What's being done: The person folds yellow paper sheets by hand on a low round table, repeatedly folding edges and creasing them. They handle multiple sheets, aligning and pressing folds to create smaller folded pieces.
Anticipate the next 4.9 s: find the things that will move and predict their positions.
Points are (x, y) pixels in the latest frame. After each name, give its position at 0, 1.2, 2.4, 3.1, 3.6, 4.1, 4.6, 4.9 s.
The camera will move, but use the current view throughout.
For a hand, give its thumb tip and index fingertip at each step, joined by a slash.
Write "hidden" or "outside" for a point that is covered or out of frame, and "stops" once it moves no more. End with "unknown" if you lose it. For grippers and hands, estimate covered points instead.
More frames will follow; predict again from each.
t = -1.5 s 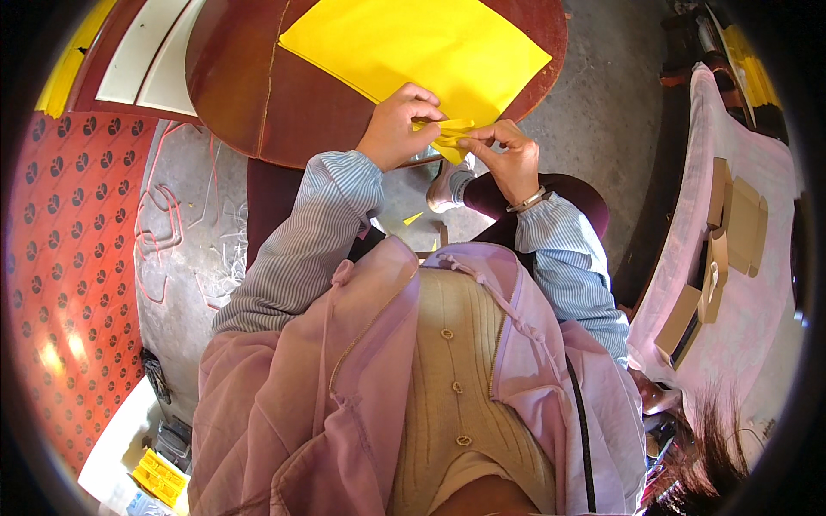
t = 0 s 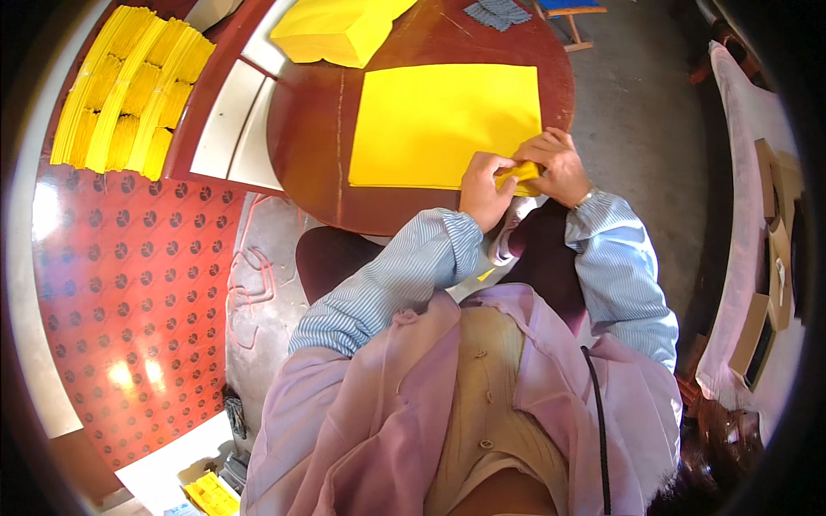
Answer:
yellow paper sheet: (445, 125) (450, 134) (448, 138) (464, 143) (461, 143) stops
left hand: (509, 176)/(505, 166) (378, 149)/(358, 121) (377, 156)/(352, 108) (407, 165)/(393, 141) (416, 162)/(395, 140) (412, 159)/(396, 141) (415, 153)/(396, 138) (424, 147)/(404, 123)
right hand: (524, 174)/(520, 159) (543, 141)/(550, 129) (531, 152)/(552, 121) (534, 153)/(551, 126) (539, 156)/(556, 130) (540, 155)/(556, 129) (542, 153)/(557, 125) (540, 150)/(554, 120)

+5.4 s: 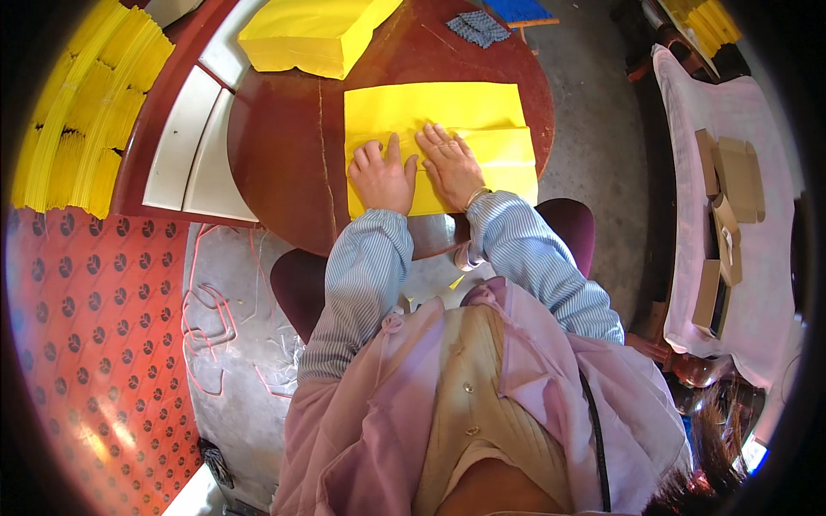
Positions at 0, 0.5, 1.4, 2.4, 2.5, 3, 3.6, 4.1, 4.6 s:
yellow paper sheet: (441, 150) (436, 153) (428, 148) (364, 196) (386, 172) (430, 163) (424, 163) stops
left hand: (414, 159)/(394, 138) (390, 168)/(365, 136) (412, 156)/(409, 157) (335, 154)/(345, 153) (364, 125)/(365, 129) (423, 114)/(427, 115) (433, 150)/(447, 127) (447, 156)/(453, 127) (385, 188)/(399, 161)
right hand: (426, 161)/(420, 132) (495, 163)/(501, 132) (495, 155)/(502, 126) (498, 173)/(490, 163) (501, 173)/(495, 160) (494, 114)/(510, 96) (502, 133)/(506, 110) (521, 152)/(507, 135) (508, 164)/(491, 151)

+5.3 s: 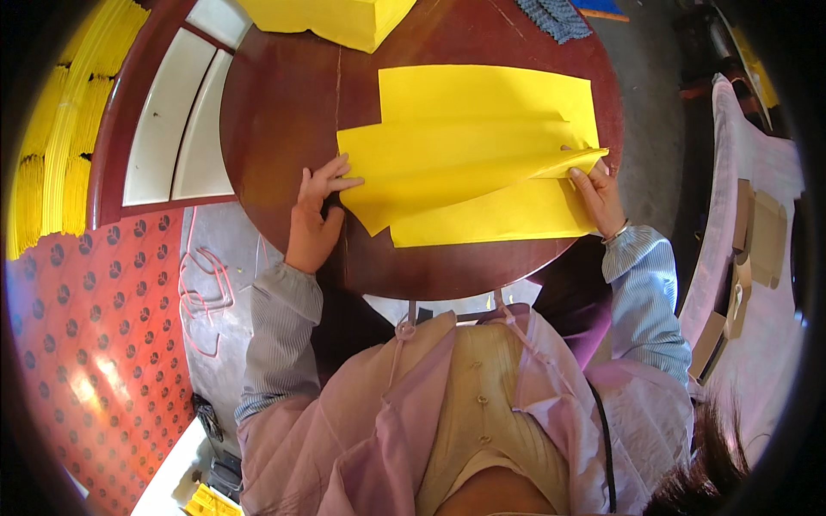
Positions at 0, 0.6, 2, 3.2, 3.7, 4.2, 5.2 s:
yellow paper sheet: (458, 165) (460, 154) (458, 154) (458, 160) (459, 157) (461, 158) (465, 148)
left hand: (345, 207)/(353, 176) (349, 206)/(352, 159) (357, 184)/(340, 158) (360, 187)/(322, 155) (359, 190)/(342, 166) (357, 183)/(341, 178) (451, 146)/(414, 102)
right hand: (573, 172)/(563, 159) (571, 152)/(566, 157) (565, 171)/(577, 145) (568, 177)/(582, 147) (567, 171)/(586, 139) (566, 176)/(583, 138) (562, 165)/(582, 128)

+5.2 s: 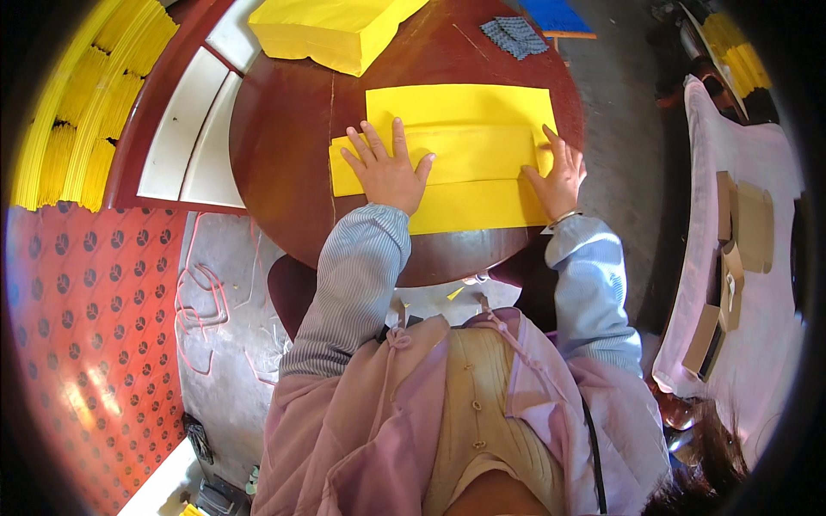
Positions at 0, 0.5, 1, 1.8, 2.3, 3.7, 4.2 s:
yellow paper sheet: (439, 156) (434, 154) (432, 158) (434, 165) (435, 170) stops
left hand: (427, 156)/(395, 119) (406, 156)/(378, 121) (407, 176)/(420, 155) (409, 189)/(410, 171) (417, 193)/(408, 185) (431, 196)/(429, 179) (448, 205)/(455, 193)
right hand: (527, 165)/(541, 129) (508, 158)/(515, 125) (450, 174)/(443, 150) (466, 181)/(459, 168) (476, 195)/(473, 188) (508, 208)/(514, 202) (498, 215)/(496, 198)

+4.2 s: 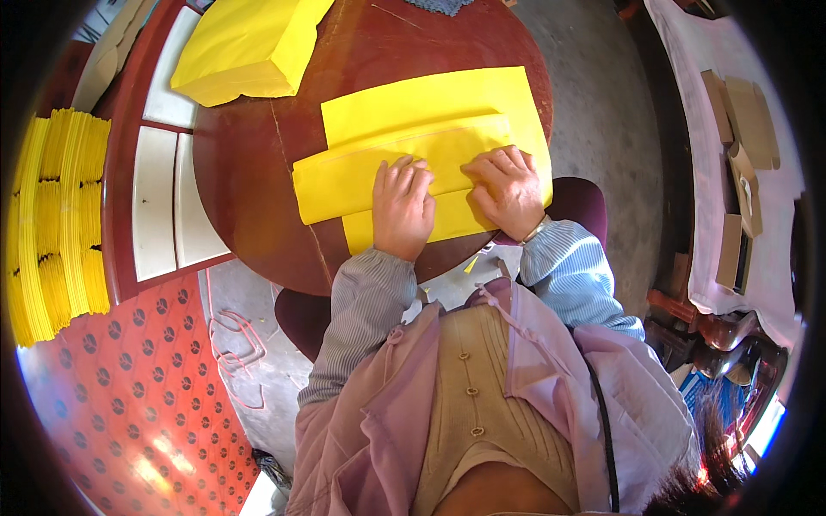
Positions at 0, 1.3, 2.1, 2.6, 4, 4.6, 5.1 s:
yellow paper sheet: (404, 165) (398, 172) (405, 169) (403, 171) (400, 173) (389, 186) (254, 197)
left hand: (426, 192)/(429, 177) (365, 200)/(347, 176) (400, 189)/(377, 149) (401, 186)/(378, 148) (332, 187)/(296, 163) (433, 209)/(444, 192) (258, 204)/(256, 201)
right hand: (480, 186)/(472, 169) (509, 174)/(504, 164) (510, 181)/(505, 168) (415, 182)/(425, 134) (486, 136)/(480, 112) (476, 133)/(475, 120) (321, 186)/(313, 156)

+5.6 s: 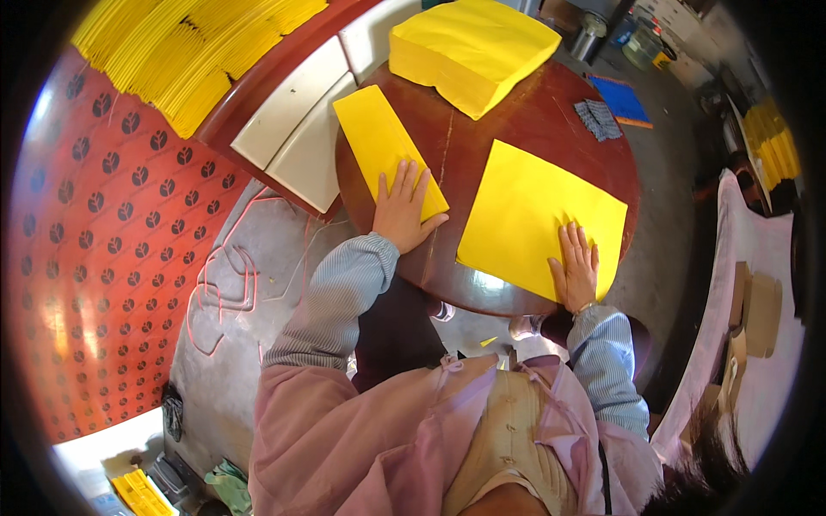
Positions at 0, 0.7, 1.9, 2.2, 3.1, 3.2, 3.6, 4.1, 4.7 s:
yellow paper sheet: (542, 222) (542, 222) (550, 211) (551, 211) (549, 207) (549, 207) (542, 209) (535, 201) (537, 202)
left hand: (440, 215)/(422, 169) (502, 269)/(510, 240) (582, 269)/(588, 254) (579, 259)/(580, 252) (579, 247)/(578, 242) (581, 249)/(580, 244) (582, 276)/(592, 269) (452, 271)/(457, 254) (454, 273)/(457, 250)
right hand: (552, 259)/(563, 229) (595, 280)/(612, 272) (599, 273)/(600, 255) (594, 271)/(599, 256) (591, 266)/(592, 259) (592, 266)/(590, 261) (597, 259)/(591, 262) (600, 257)/(600, 262) (604, 260)/(603, 265)

